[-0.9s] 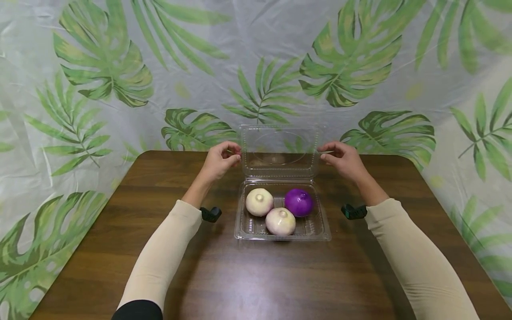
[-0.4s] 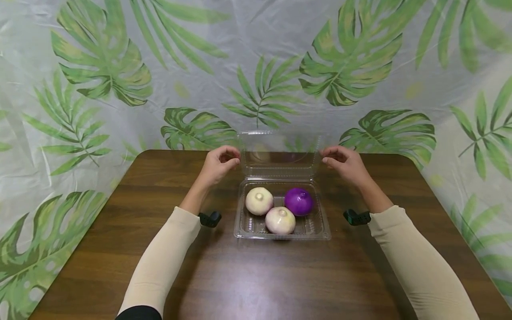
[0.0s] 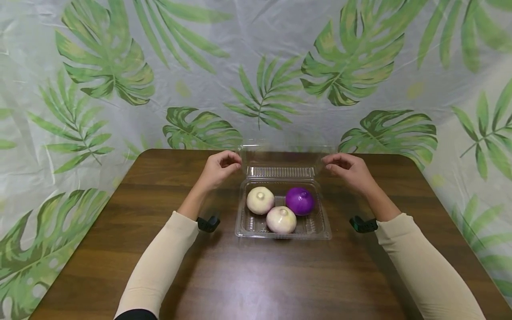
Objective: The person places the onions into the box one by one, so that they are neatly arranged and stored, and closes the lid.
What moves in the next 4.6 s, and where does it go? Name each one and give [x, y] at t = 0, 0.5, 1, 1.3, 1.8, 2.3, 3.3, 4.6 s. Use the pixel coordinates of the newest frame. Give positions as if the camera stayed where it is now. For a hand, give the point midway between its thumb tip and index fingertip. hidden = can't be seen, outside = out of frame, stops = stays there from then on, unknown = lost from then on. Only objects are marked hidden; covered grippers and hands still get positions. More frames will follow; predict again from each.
clear plastic clamshell box with hinged lid: [282, 191] [283, 195] [284, 201] [285, 204] [284, 205] [284, 208] [281, 205] [280, 197]
left hand: [244, 164] [242, 171] [242, 179] [243, 190] [243, 199] [245, 212] [244, 232] [247, 224]
right hand: [328, 164] [329, 172] [331, 183] [331, 193] [329, 200] [329, 213] [326, 217] [321, 224]

